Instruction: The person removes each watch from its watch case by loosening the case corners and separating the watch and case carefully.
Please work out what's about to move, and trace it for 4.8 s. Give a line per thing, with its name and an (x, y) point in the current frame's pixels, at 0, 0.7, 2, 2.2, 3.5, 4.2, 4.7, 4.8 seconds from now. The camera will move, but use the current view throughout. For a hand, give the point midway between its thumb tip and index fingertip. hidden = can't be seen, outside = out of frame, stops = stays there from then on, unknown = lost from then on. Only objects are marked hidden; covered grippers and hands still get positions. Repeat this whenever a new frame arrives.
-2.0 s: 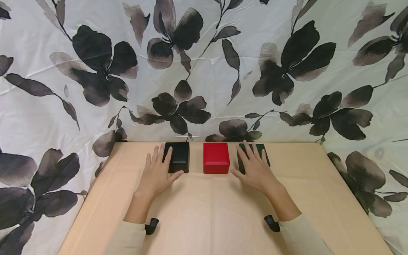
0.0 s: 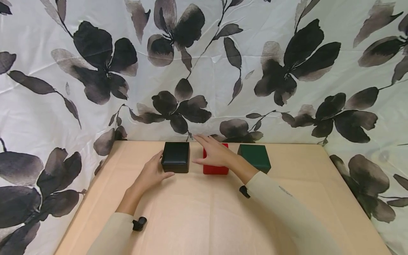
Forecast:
right hand: (198, 149) (185, 155) (183, 153) (184, 153) (183, 150) (183, 144) (184, 139) (184, 139)

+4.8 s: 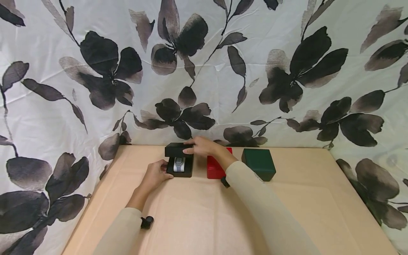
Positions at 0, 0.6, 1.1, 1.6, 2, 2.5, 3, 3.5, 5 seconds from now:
right hand: (188, 148) (189, 144) (187, 147) (188, 151) (188, 151) (189, 147) (189, 143) (190, 137) (194, 144)

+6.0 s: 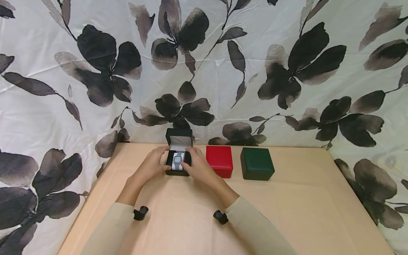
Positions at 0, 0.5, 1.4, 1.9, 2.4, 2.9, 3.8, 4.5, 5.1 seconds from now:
blue-gray wristwatch: (177, 160) (177, 160) (177, 160) (177, 160) (178, 159) (178, 160) (177, 157) (178, 156) (186, 155)
white watch cushion: (178, 161) (178, 161) (179, 161) (178, 161) (179, 161) (179, 161) (178, 159) (179, 158) (186, 156)
left hand: (175, 157) (179, 157) (180, 160) (181, 161) (181, 161) (182, 161) (180, 159) (182, 158) (189, 156)

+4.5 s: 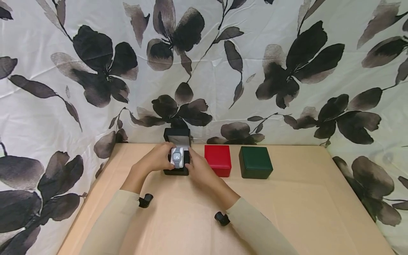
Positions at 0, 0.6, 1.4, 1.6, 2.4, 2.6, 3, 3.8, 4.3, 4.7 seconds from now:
blue-gray wristwatch: (177, 157) (183, 155) (197, 156) (202, 157) (216, 158) (219, 159) (220, 160) (222, 158) (220, 162) (219, 162)
white watch cushion: (177, 158) (183, 156) (195, 156) (200, 157) (214, 157) (218, 158) (219, 159) (220, 158) (218, 162) (217, 162)
left hand: (180, 158) (186, 156) (198, 156) (201, 157) (216, 157) (219, 159) (220, 160) (221, 159) (219, 162) (218, 162)
right hand: (191, 156) (192, 156) (205, 157) (210, 157) (225, 158) (228, 159) (228, 161) (222, 160) (220, 163) (220, 164)

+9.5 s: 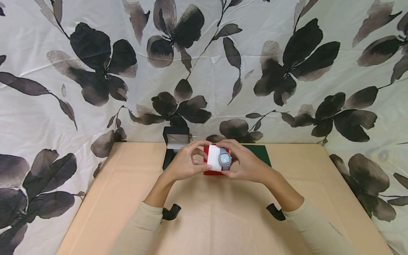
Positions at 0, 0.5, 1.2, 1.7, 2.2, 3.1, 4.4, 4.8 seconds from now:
blue-gray wristwatch: (225, 159) (226, 158) (228, 159) (228, 157) (233, 154) (238, 160) (209, 184) (204, 189)
white watch cushion: (215, 158) (215, 156) (214, 155) (214, 155) (211, 154) (207, 151) (195, 153) (193, 151)
left hand: (216, 156) (216, 155) (215, 154) (215, 153) (212, 153) (208, 151) (195, 152) (193, 151)
right hand: (224, 160) (225, 157) (228, 155) (230, 153) (236, 151) (240, 157) (211, 180) (205, 187)

